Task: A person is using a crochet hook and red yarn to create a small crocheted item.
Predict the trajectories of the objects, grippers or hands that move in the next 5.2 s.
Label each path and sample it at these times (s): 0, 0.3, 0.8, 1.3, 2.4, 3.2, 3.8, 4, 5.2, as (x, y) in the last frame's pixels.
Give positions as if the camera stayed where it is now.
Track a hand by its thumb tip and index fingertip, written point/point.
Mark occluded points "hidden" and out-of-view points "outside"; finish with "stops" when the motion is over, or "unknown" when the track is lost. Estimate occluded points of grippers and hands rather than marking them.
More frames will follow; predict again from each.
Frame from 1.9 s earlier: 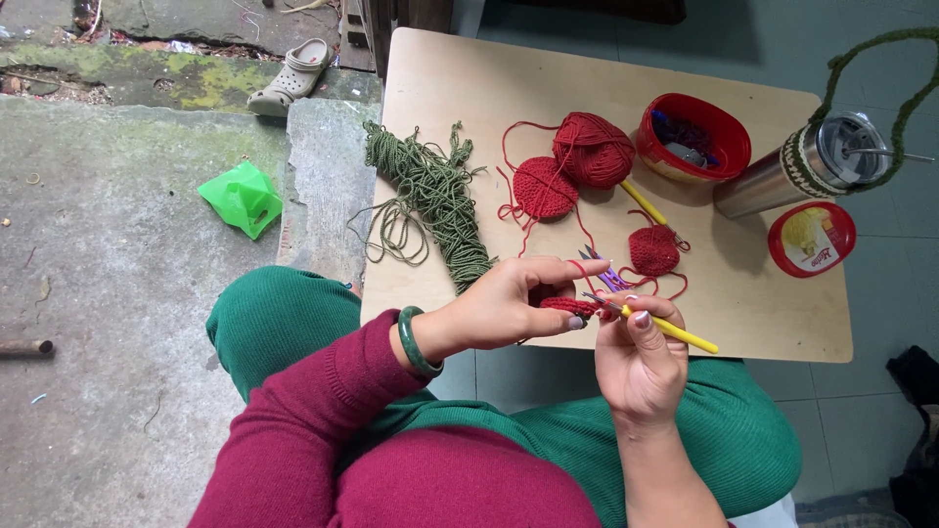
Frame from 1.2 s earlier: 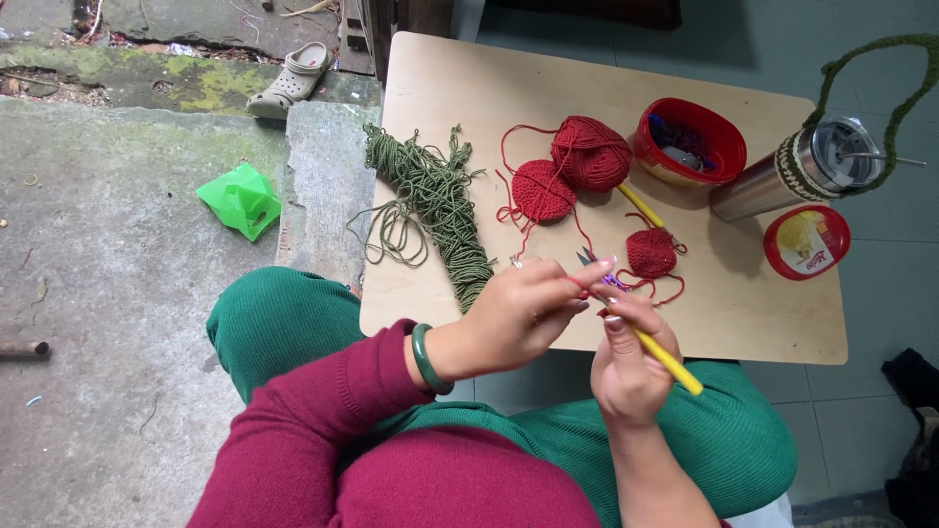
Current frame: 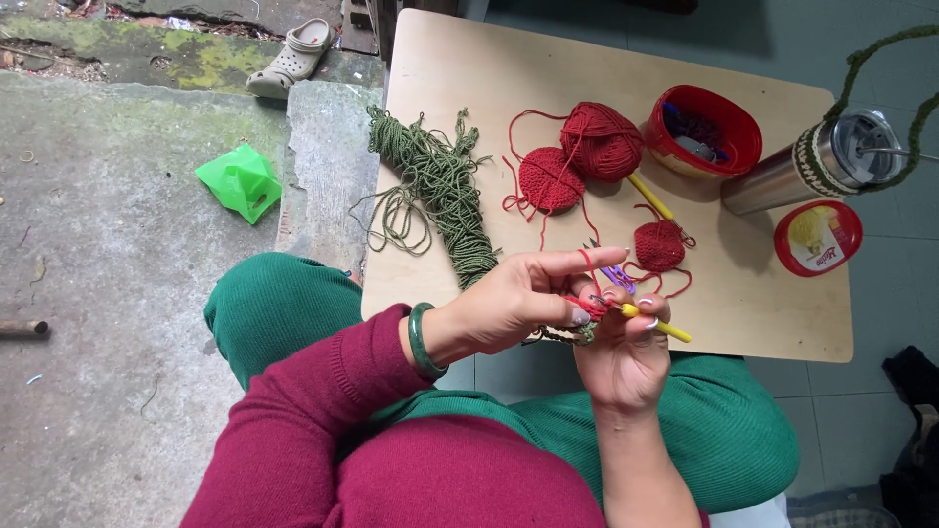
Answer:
yellow crochet hook: (646, 318) (644, 317) (661, 326) (689, 367) (687, 387) (637, 393) (678, 378) (673, 349) (659, 383)
small red and green crochet piece: (581, 317) (580, 315) (575, 312) (564, 315) (568, 305) (586, 340) (555, 299) (564, 308) (591, 340)
left hand: (587, 317)/(616, 251) (584, 320)/(621, 253) (583, 310)/(611, 252) (575, 321)/(611, 256) (583, 319)/(611, 246) (585, 344)/(621, 268) (558, 306)/(607, 234) (582, 328)/(619, 250) (601, 346)/(628, 282)
right hand: (649, 322)/(645, 307) (647, 318)/(644, 304) (656, 327)/(653, 320) (653, 359)/(652, 353) (633, 351)/(636, 346) (622, 361)/(606, 365) (640, 361)/(653, 343) (657, 354)/(662, 336) (624, 353)/(649, 362)

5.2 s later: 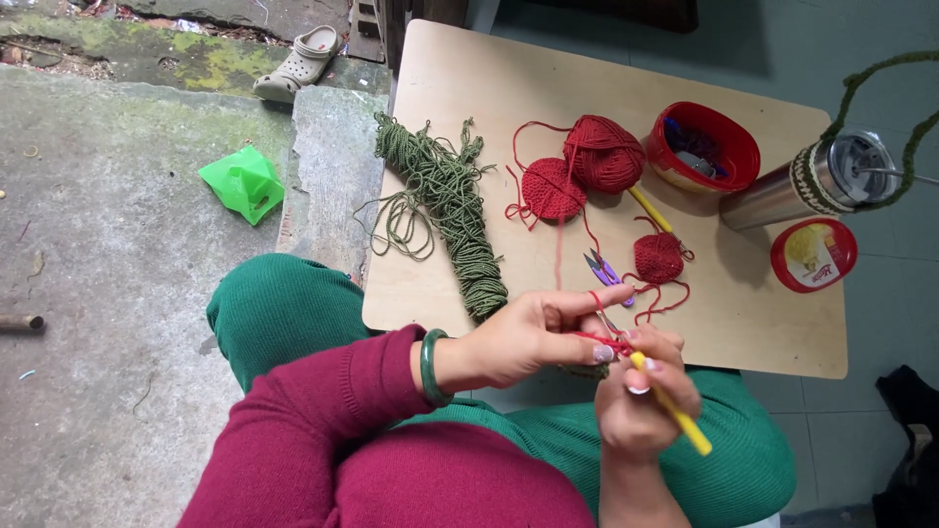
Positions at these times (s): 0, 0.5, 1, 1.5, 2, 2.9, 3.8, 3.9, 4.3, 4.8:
yellow crochet hook: (660, 393) (674, 396) (676, 385) (674, 365) (676, 367) (682, 367) (687, 401) (677, 407) (628, 406) (679, 389)
small red and green crochet piece: (593, 349) (570, 329) (566, 325) (565, 335) (566, 330) (589, 333) (568, 327) (569, 323) (589, 344) (561, 315)
left hand: (604, 354)/(630, 292) (577, 338)/(628, 290) (584, 338)/(625, 286) (568, 338)/(624, 302) (572, 337)/(624, 298) (597, 346)/(624, 303) (581, 333)/(615, 302) (582, 331)/(616, 295) (607, 359)/(623, 300) (563, 332)/(617, 287)
right hand: (625, 362)/(650, 372) (642, 378)/(641, 383) (647, 372)/(650, 359) (660, 362)/(649, 350) (664, 363)/(653, 350) (670, 361)/(660, 353) (639, 371)/(637, 368) (629, 370)/(618, 362) (631, 368)/(612, 366) (647, 374)/(643, 361)

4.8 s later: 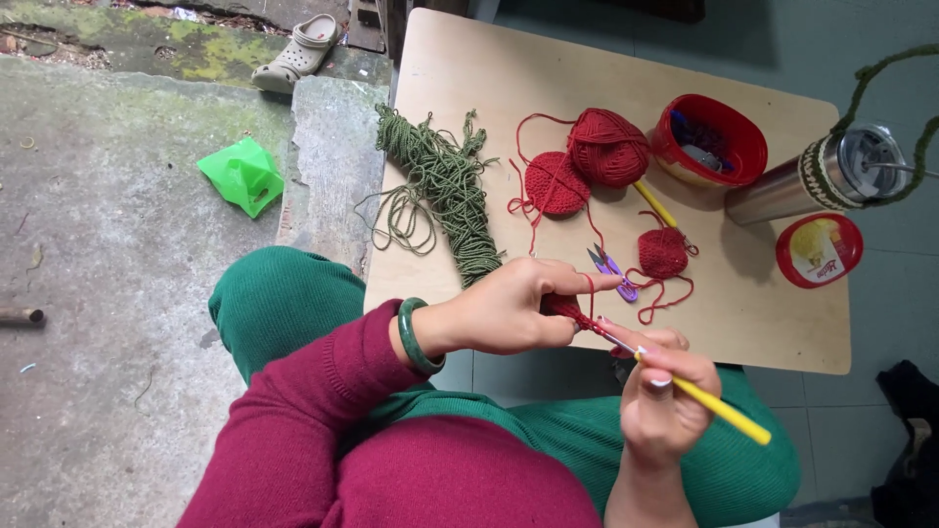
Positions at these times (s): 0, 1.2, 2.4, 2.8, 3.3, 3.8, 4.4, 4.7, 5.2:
yellow crochet hook: (685, 386) (669, 383) (680, 349) (674, 341) (671, 342) (689, 361) (690, 389) (699, 389) (703, 375)
small red and green crochet piece: (565, 309) (578, 328) (575, 323) (588, 322) (591, 324) (587, 330) (573, 319) (577, 321) (598, 334)
left hand: (568, 327)/(622, 281) (599, 352)/(632, 303) (587, 342)/(630, 300) (597, 343)/(627, 283) (597, 332)/(619, 288) (590, 328)/(615, 296) (585, 329)/(616, 297) (588, 330)/(620, 299) (599, 327)/(632, 294)
right hand: (653, 370)/(648, 357) (634, 363)/(639, 357) (680, 349)/(662, 341) (656, 335)/(649, 326) (663, 339)/(648, 324) (670, 356)/(659, 347) (654, 376)/(648, 362) (661, 377)/(651, 364) (685, 369)/(678, 359)

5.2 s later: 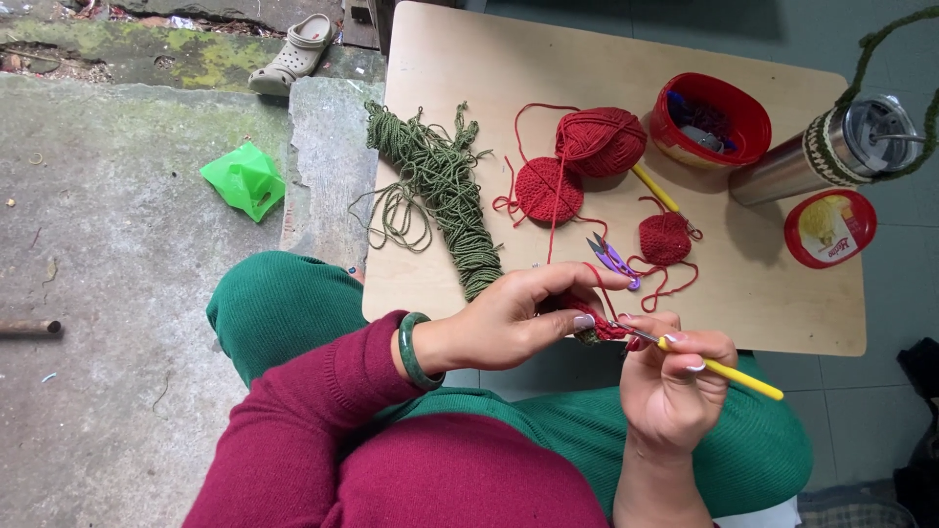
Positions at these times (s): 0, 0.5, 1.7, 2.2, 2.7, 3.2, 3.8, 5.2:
yellow crochet hook: (701, 362) (687, 350) (687, 400) (696, 408) (683, 410) (639, 409) (698, 350) (675, 378)
small red and green crochet piece: (591, 324) (586, 323) (572, 311) (579, 305) (573, 309) (602, 349) (579, 311) (574, 305)
left hand: (592, 318)/(625, 282) (597, 335)/(625, 274) (578, 324)/(613, 276) (583, 312)/(604, 272) (589, 315)/(611, 280) (596, 353)/(628, 288) (582, 316)/(616, 255) (589, 327)/(614, 254)
right hand: (683, 357)/(677, 347) (678, 343)/(667, 336) (651, 375)/(649, 364) (648, 380)/(646, 372) (637, 367)/(634, 368) (626, 365)/(621, 374) (692, 343)/(667, 336) (642, 359)/(640, 364)

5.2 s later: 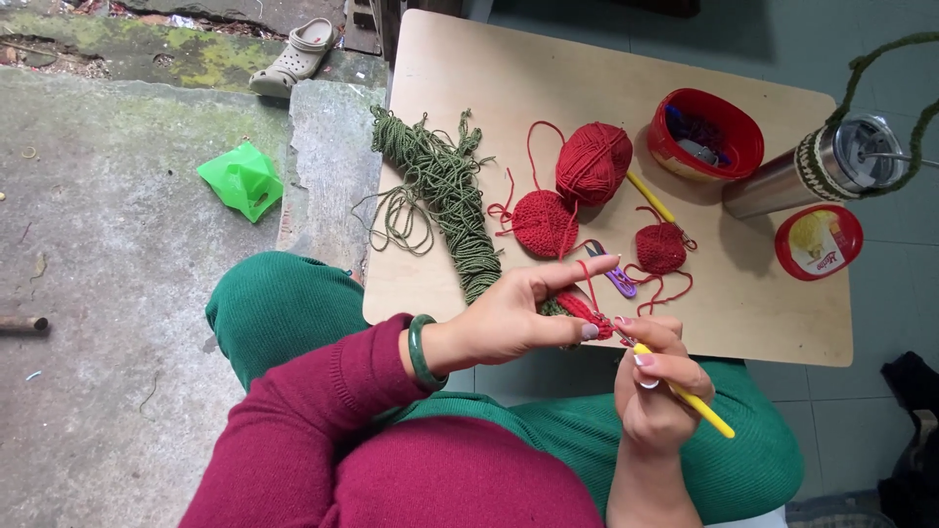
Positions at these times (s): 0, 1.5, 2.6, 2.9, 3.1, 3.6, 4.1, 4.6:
yellow crochet hook: (675, 384) (671, 375) (701, 384) (666, 400) (646, 403) (650, 406) (679, 348) (667, 371)
left hand: (592, 333)/(616, 261) (599, 327)/(621, 274) (590, 325)/(604, 315) (585, 312)/(608, 285) (589, 315)/(608, 281) (576, 327)/(614, 281) (591, 335)/(622, 282) (600, 352)/(628, 299)
right hand: (642, 365)/(640, 370) (636, 353)/(635, 344) (661, 369)/(658, 358) (627, 363)/(626, 360) (622, 360)/(616, 360) (619, 376)/(615, 371) (670, 342)/(656, 340) (639, 362)/(637, 352)

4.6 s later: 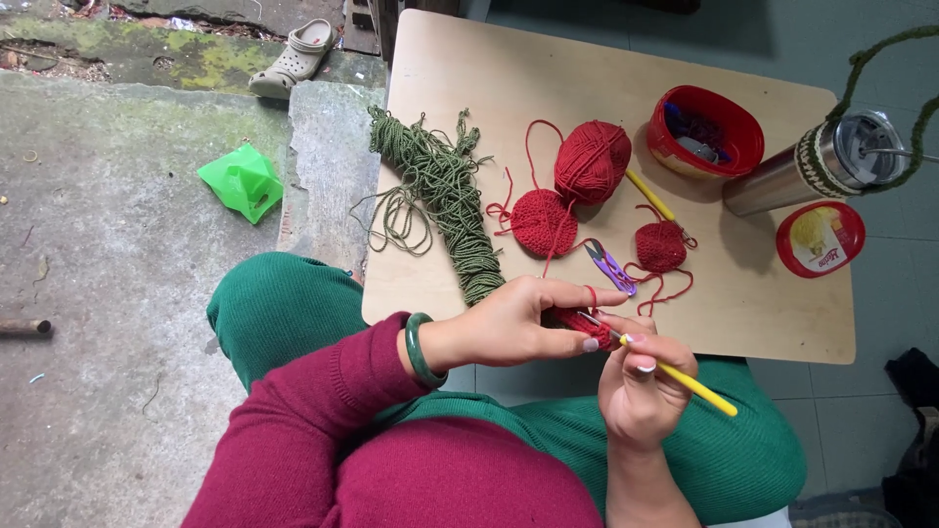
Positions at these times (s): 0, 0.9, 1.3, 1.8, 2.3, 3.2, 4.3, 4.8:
yellow crochet hook: (666, 367) (668, 385) (673, 368) (681, 381) (683, 373) (664, 357) (681, 358) (686, 367)
small red and green crochet piece: (580, 326) (562, 321) (559, 327) (569, 318) (559, 316) (581, 322) (574, 325) (570, 323)
left hand: (599, 348)/(626, 295) (576, 341)/(619, 288) (551, 339)/(618, 315) (591, 350)/(626, 295) (576, 344)/(617, 301) (588, 327)/(613, 274) (576, 323)/(606, 286) (579, 316)/(599, 287)
right hand: (637, 358)/(636, 348) (635, 370)/(633, 371) (649, 365)/(643, 353) (650, 369)/(652, 363) (656, 368)/(648, 354) (639, 349)/(635, 334) (659, 350)/(652, 347) (660, 366)/(649, 355)

